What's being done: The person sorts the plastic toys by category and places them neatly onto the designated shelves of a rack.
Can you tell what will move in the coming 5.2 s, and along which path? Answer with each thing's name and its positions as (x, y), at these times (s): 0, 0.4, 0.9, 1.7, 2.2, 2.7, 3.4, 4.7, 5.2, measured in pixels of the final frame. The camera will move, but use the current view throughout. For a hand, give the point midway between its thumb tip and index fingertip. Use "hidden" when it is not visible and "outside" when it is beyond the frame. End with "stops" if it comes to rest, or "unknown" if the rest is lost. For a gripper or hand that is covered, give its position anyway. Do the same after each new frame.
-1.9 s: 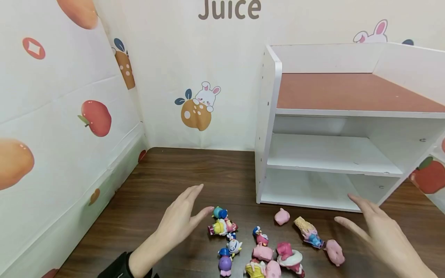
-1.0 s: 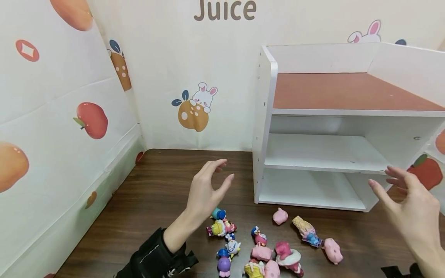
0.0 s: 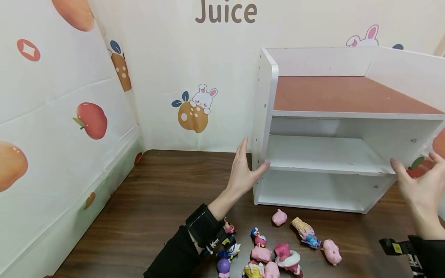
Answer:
white shelf rack with a red-brown top: (332, 130) (332, 130) (331, 130) (331, 130) (324, 130) (306, 129) (276, 129) (264, 128) (263, 128)
left hand: (258, 149) (263, 146) (264, 144) (263, 144) (257, 144) (240, 144) (215, 147) (204, 147) (205, 146)
right hand: (421, 158) (409, 154) (401, 156) (398, 156) (389, 155) (370, 155) (337, 156) (321, 155) (329, 165)

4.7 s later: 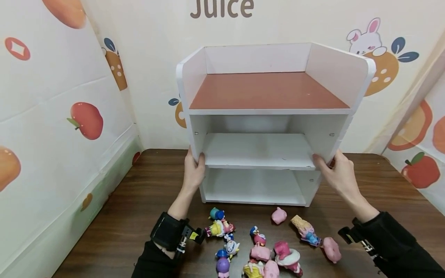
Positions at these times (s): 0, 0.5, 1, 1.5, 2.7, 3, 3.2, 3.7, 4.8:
right hand: (321, 153) (329, 164) (323, 195) (308, 223) (304, 232) (304, 235) (306, 236) (314, 239) (300, 213)

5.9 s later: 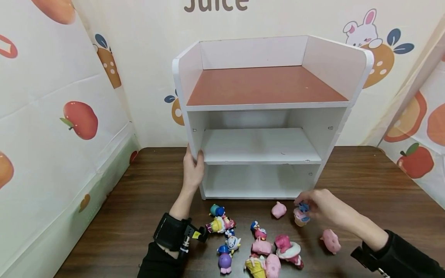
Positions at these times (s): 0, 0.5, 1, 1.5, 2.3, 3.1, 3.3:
blue Stitch ice cream cone toy: (302, 215) (303, 214) (302, 214) (304, 215) (315, 194) hidden hidden
right hand: (302, 210) (306, 209) (302, 212) (303, 214) (312, 193) unknown

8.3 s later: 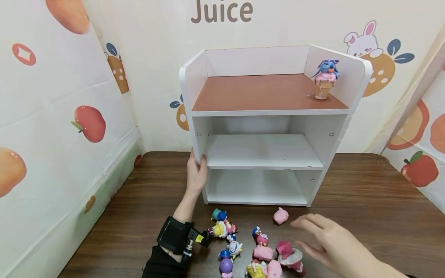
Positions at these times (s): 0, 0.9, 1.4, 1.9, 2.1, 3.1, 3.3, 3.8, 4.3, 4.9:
pink bear toy with an orange donut ring: (291, 257) (289, 257) (292, 253) (296, 246) (295, 243) (293, 233) stops
right hand: (295, 238) (288, 262) (290, 258) (293, 249) (292, 244) (291, 225) (290, 221) (289, 230) (290, 234) (291, 234)

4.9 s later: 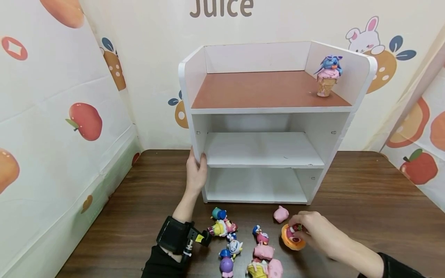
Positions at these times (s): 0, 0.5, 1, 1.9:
pink bear toy with an orange donut ring: (293, 236) (299, 225) (305, 202) hidden
right hand: (292, 233) (296, 224) (304, 198) unknown

